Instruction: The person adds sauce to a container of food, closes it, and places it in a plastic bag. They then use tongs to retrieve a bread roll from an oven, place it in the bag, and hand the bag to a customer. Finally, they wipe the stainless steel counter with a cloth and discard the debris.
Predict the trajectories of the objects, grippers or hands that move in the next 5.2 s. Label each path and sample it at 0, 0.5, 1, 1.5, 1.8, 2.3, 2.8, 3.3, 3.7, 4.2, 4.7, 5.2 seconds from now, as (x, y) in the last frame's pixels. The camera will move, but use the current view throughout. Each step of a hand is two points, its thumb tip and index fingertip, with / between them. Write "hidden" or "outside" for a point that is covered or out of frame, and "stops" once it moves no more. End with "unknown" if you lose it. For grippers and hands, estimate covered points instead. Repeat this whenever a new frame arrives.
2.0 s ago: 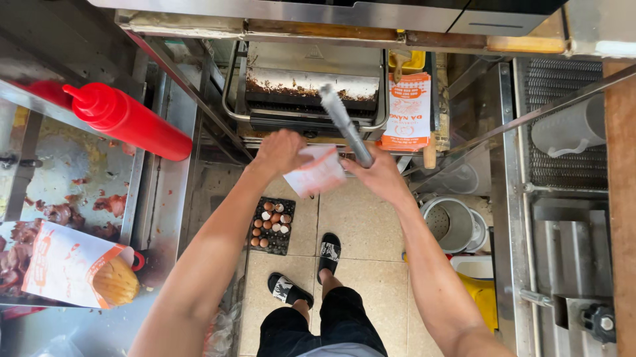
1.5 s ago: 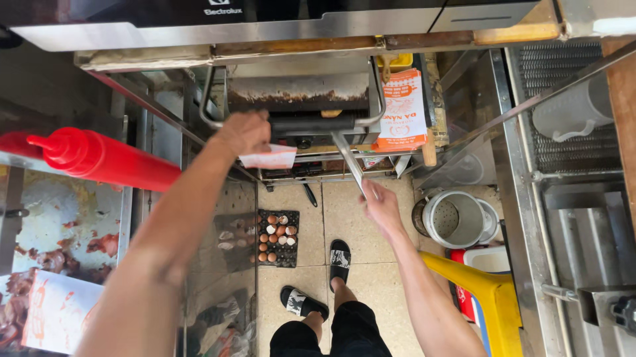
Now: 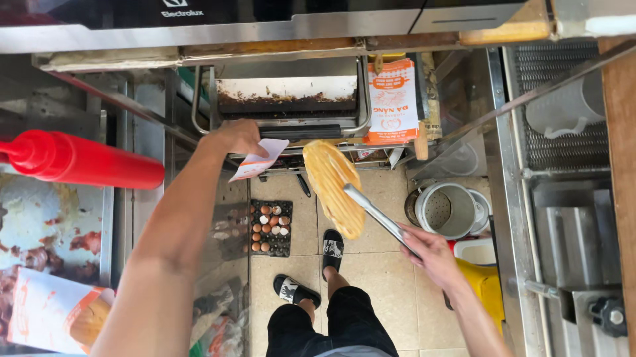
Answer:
metal tongs: (383, 218) (358, 210) (250, 320) outside outside outside outside (134, 319) (89, 278) (98, 295) stops
toasted bread roll: (334, 188) (290, 195) outside outside outside outside outside outside outside outside outside outside
white and orange paper sleeve: (258, 161) (169, 244) outside outside outside outside outside outside outside outside outside outside
sandwich wrapped in paper sleeve: (60, 312) (60, 312) (60, 312) (60, 312) (60, 312) (60, 312) (60, 312) (60, 312) (103, 331) (153, 352) outside hidden
sandwich press lid: (286, 94) (300, 123) (302, 107) stops
left hand: (264, 158)/(248, 153) (277, 185)/(268, 171) outside outside outside outside outside outside outside outside outside outside
right hand: (405, 236)/(395, 225) (394, 228)/(381, 214) (296, 326)/(274, 311) outside outside outside/(161, 345) outside/(144, 343) (160, 310)/(165, 296) (107, 285)/(108, 267) outside/(105, 343) outside outside

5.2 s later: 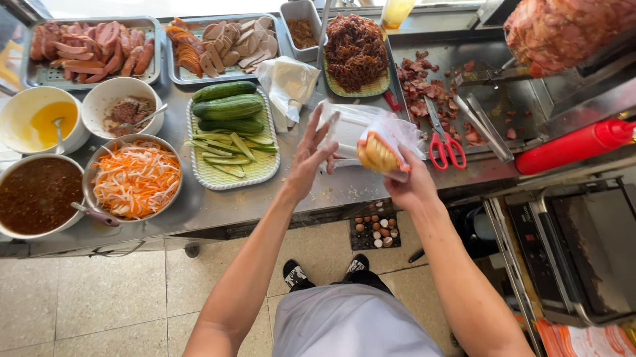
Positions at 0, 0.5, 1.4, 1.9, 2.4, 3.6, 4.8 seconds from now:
toasted bread roll: (378, 154) (363, 147) (334, 133) (360, 132) (359, 134) (344, 141) hidden
white and orange paper sleeve: (390, 139) (377, 126) (368, 122) (371, 113) (365, 121) (368, 115) (378, 120)
clear plastic bag with food box: (363, 134) (375, 129) (363, 126) (364, 125) (362, 133) (373, 119) (371, 125)
left hand: (335, 148)/(314, 104) (346, 154)/(310, 105) (310, 146)/(320, 133) (353, 142)/(349, 128) (351, 128)/(348, 126) (346, 127)/(346, 126) (338, 102)/(344, 107)
right hand: (398, 145)/(389, 149) (366, 125)/(357, 128) (349, 137)/(350, 124) (378, 125)/(376, 118) (376, 120)/(375, 110) (351, 123)/(356, 125) (437, 130)/(425, 108)

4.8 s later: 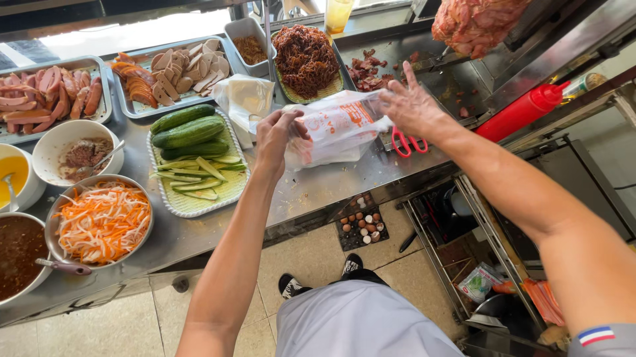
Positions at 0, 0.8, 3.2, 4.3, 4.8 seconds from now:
white and orange paper sleeve: (336, 124) (331, 134) outside outside hidden
clear plastic bag with food box: (333, 129) (330, 139) outside outside hidden
left hand: (293, 113)/(300, 117) (296, 102)/(294, 104) (278, 117)/(275, 131) (282, 122)/(278, 137) (283, 120)/(277, 133)
right hand: (394, 124)/(379, 104) (378, 122)/(382, 114) outside outside unknown

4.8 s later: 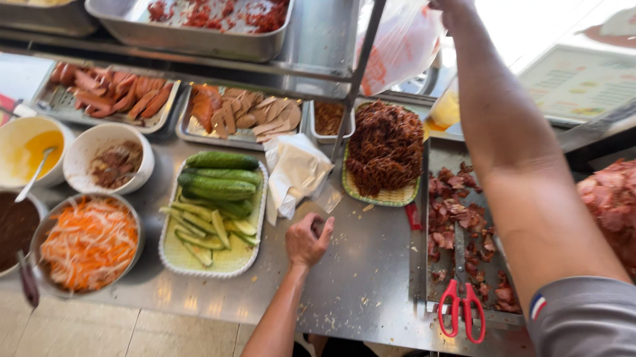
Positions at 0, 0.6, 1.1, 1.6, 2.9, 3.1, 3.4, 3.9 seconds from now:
left hand: (333, 219)/(322, 226) (311, 216)/(320, 224) (261, 267)/(268, 255) (289, 252)/(316, 236) outside outside outside outside

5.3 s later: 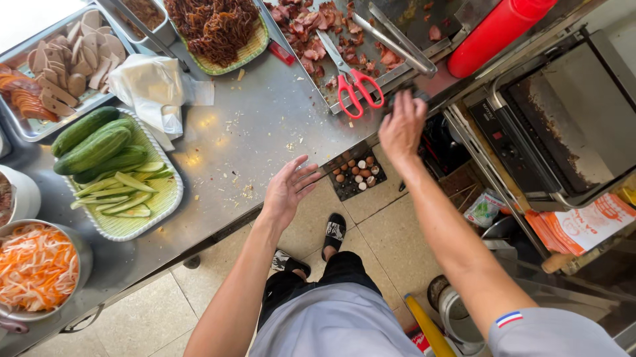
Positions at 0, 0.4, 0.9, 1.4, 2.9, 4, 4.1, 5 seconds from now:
dark patterned cloth: (405, 101) (354, 128) (230, 161) (289, 125) (217, 84) (215, 143) (240, 143) (167, 146)
bunch of white plastic bags: (152, 91) (152, 91) (152, 91) (152, 91) (130, 71) (136, 104) stops
left hand: (292, 161)/(306, 157) (279, 176)/(294, 171) (199, 190)/(214, 180) (176, 201)/(191, 190) (190, 101)/(149, 68) (139, 111)/(143, 107) (130, 135)/(136, 129) (223, 250)/(245, 241)
right hand: (388, 115)/(402, 92) (341, 138)/(346, 114) (245, 147)/(239, 123) (294, 122)/(310, 103) (224, 98)/(210, 76) (242, 138)/(218, 122) (262, 143)/(244, 125) (188, 144)/(163, 129)

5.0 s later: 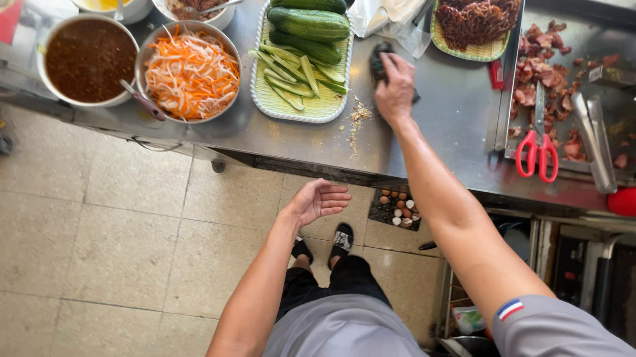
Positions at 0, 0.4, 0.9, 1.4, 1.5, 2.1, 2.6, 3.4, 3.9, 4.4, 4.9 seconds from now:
dark patterned cloth: (388, 69) (364, 108) (380, 129) (358, 116) (360, 113) (353, 158) (320, 139) (242, 168) (388, 134) (236, 168) outside
pile of bread crumbs: (358, 117) (358, 117) (358, 117) (358, 117) (358, 117) (330, 179) (302, 173) (229, 171) (324, 160) (192, 219) (11, 310)
left hand: (326, 181)/(345, 189) (332, 160)/(365, 173) (337, 159)/(367, 170) (338, 159)/(366, 172) (338, 160)/(367, 171) (331, 161)/(354, 168) (298, 156)/(320, 159) (218, 153)/(241, 158) (320, 148)/(351, 150) (155, 231)/(182, 204) outside
right hand: (384, 80)/(381, 53) (363, 116)/(346, 102) (392, 126)/(379, 109) (363, 123)/(355, 102) (364, 124)/(351, 105) (367, 153)/(350, 145) (320, 148)/(311, 124) (248, 161)/(231, 142) (403, 116)/(388, 118) (235, 146)/(225, 155) outside

